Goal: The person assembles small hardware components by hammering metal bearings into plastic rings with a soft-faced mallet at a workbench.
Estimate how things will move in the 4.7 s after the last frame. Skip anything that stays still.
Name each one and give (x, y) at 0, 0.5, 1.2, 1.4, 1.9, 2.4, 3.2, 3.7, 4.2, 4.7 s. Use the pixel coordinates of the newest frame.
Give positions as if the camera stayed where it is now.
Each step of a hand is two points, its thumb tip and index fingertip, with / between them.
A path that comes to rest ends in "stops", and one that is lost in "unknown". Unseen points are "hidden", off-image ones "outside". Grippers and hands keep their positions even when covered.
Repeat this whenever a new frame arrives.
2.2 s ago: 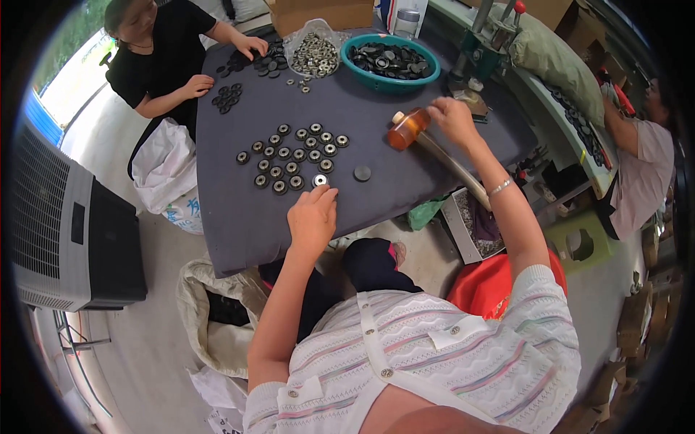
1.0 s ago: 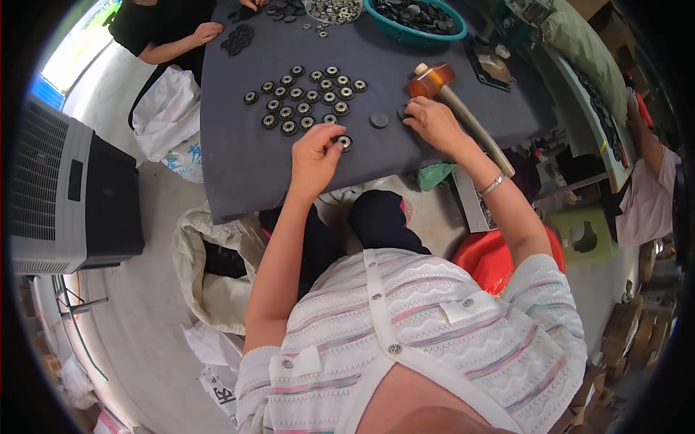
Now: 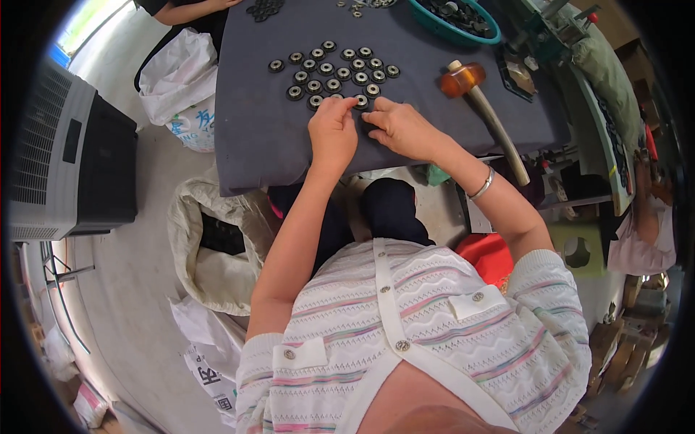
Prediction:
black plastic cap: (370, 127) (380, 124) (380, 124) (380, 124) hidden hidden hidden hidden hidden (343, 131)
black ring with metal bearing: (359, 102) (361, 105) (371, 109) (370, 113) (369, 108) (369, 108) hidden hidden hidden hidden
black plastic cap: hidden hidden hidden (425, 108) (428, 116) (372, 104) hidden hidden hidden (373, 121)
left hand: (350, 111)/(355, 102) (353, 118)/(360, 102) (362, 119)/(369, 106) (362, 121)/(370, 109) (381, 130)/(385, 115) (353, 141)/(353, 123) (345, 141)/(346, 123) (340, 141)/(343, 120) stops
right hand: (374, 136)/(370, 124) (455, 36)/(455, 31) (461, 24)/(453, 17) (432, 100)/(422, 94) (426, 125)/(420, 107) (375, 117)/(366, 96) (359, 124)/(363, 109) (360, 134)/(365, 118) (360, 135)/(365, 123) (463, 99)/(472, 88)

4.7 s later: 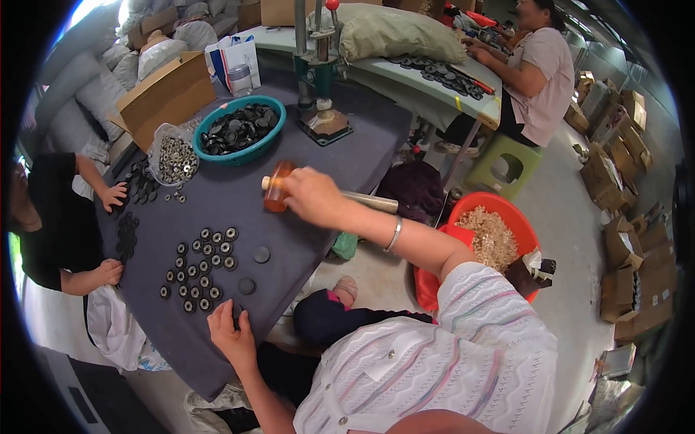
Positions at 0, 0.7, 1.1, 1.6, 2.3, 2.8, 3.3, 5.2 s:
amber mallet with wooden handle: (302, 190) (290, 190) (250, 261) (239, 273) (237, 294) (254, 254) (257, 252) (295, 194)
left hand: (242, 314)/(230, 301) (235, 307)/(222, 297) (217, 312)/(213, 303) (208, 313)/(206, 303) (206, 315)/(204, 307) (223, 309)/(217, 302) (242, 307)/(225, 296) (207, 385)/(183, 383)
right hand: (291, 205)/(289, 189) (310, 210)/(308, 196) (293, 267)/(246, 257) (281, 277)/(233, 270) (276, 286)/(232, 282) (298, 255)/(254, 244) (298, 255)/(255, 238) (306, 202)/(297, 176)

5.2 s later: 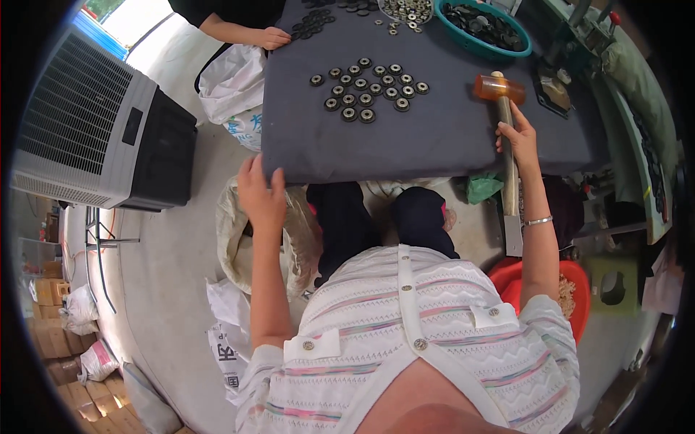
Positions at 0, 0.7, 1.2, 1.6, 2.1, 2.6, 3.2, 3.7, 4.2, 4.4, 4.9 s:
amber mallet with wooden handle: (504, 106) (519, 101) stops
black ring with metal bearing: (367, 114) (367, 114) (367, 114) (367, 114) (383, 130) (387, 132) hidden hidden hidden hidden hidden
black plastic cap: hidden hidden hidden (473, 42) (459, 122) (399, 124) (380, 131) (403, 131) (420, 128) stops
black ring with metal bearing: (349, 113) (349, 113) (349, 113) (349, 113) (349, 113) (349, 113) (349, 113) (354, 123) (366, 128) (365, 129) (364, 134)
left hand: (278, 172)/(260, 153) (378, 125)/(372, 96) (348, 123)/(334, 105) (342, 125)/(334, 110) (371, 143)/(380, 127) (350, 120)/(341, 102) (345, 121)/(339, 106) (355, 133)/(357, 120) (362, 141)/(366, 129) stops
right hand: (500, 123)/(507, 99) (517, 88)/(522, 89) (476, 42)/(482, 38) (475, 38)/(470, 33) (462, 131)/(457, 114) (402, 134)/(398, 116) (390, 139)/(384, 126) (405, 139)/(409, 129) (495, 42)/(496, 38) (491, 41)/(490, 37) (455, 79)/(452, 74)

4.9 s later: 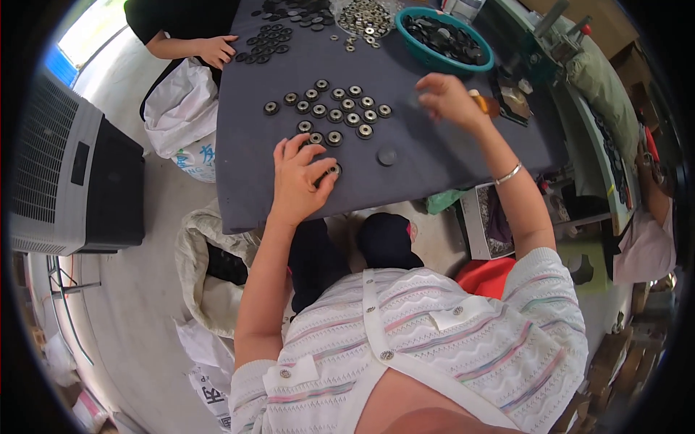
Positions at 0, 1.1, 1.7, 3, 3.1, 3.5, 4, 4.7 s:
black plastic cap: (419, 98) (332, 169) (349, 167) stops
black ring with metal bearing: hidden hidden (302, 151) (313, 158) (314, 165) (308, 167) hidden hidden
black plastic cap: hidden hidden hidden (416, 136) (417, 144) (366, 144) (308, 169) (313, 176)
left hand: (331, 175)/(333, 163) (297, 151)/(296, 144) (306, 158)/(302, 142) (320, 172)/(322, 163) (316, 174)/(319, 163) (292, 161)/(292, 152) (286, 161)/(287, 154) (318, 144)/(320, 130)
right hand: (420, 99)/(416, 93) (343, 176)/(331, 160) (397, 105)/(398, 89) (411, 144)/(414, 127) (413, 153)/(414, 135) (374, 152)/(363, 134) (320, 171)/(309, 160) (343, 161)/(340, 143)

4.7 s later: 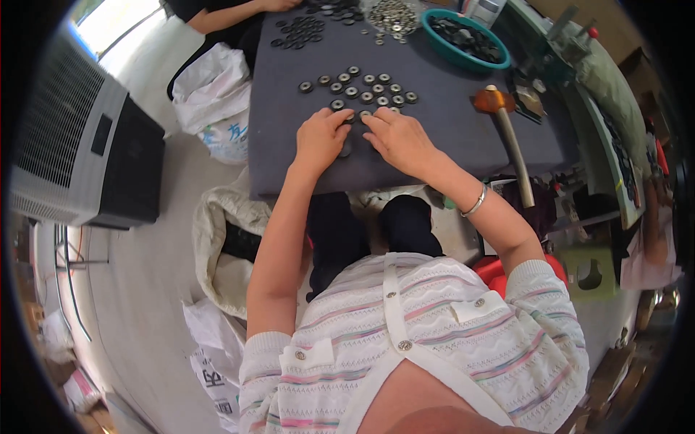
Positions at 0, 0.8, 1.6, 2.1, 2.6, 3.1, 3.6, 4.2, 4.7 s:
amber mallet with wooden handle: (502, 117) (502, 117) (502, 117) (502, 117) (502, 117) (502, 117) (485, 111) (486, 92) (341, 118)
black ring with metal bearing: (350, 116) (321, 135) (320, 134) (321, 130) hidden hidden hidden hidden hidden
black plastic cap: hidden hidden (437, 116) (438, 105) (319, 127) (312, 130) (319, 131) stops
left hand: (341, 126)/(343, 114) (324, 139)/(322, 126) (321, 136)/(319, 126) (321, 132)/(319, 121) (301, 117)/(300, 113) (299, 114)/(298, 110) (307, 121)/(305, 115) (322, 125)/(324, 119) (288, 108)/(292, 106)
right hand: (365, 141)/(363, 124) (453, 40)/(451, 36) (440, 120)/(439, 114) (439, 112)/(430, 97) (331, 136)/(317, 120) (325, 139)/(321, 126) (464, 93)/(471, 88) (482, 121)/(483, 112) (365, 140)/(342, 104)

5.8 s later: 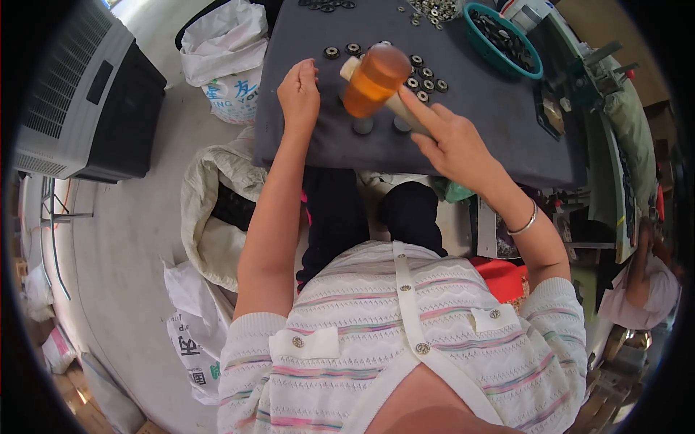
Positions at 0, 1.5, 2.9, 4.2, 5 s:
amber mallet with wooden handle: (396, 102) (422, 126) (418, 119) (508, 118) (505, 116)
black plastic cap: (351, 97) (351, 97) (351, 97) (404, 112) (364, 118)
left hand: (306, 62)/(313, 61) (306, 62)/(313, 61) (303, 62)/(309, 60) (394, 123)/(390, 108) (366, 128)/(361, 113)
right hand: (418, 135)/(404, 84) (443, 158)/(434, 113) (437, 150)/(427, 106) (502, 132)/(512, 112) (501, 132)/(509, 112)

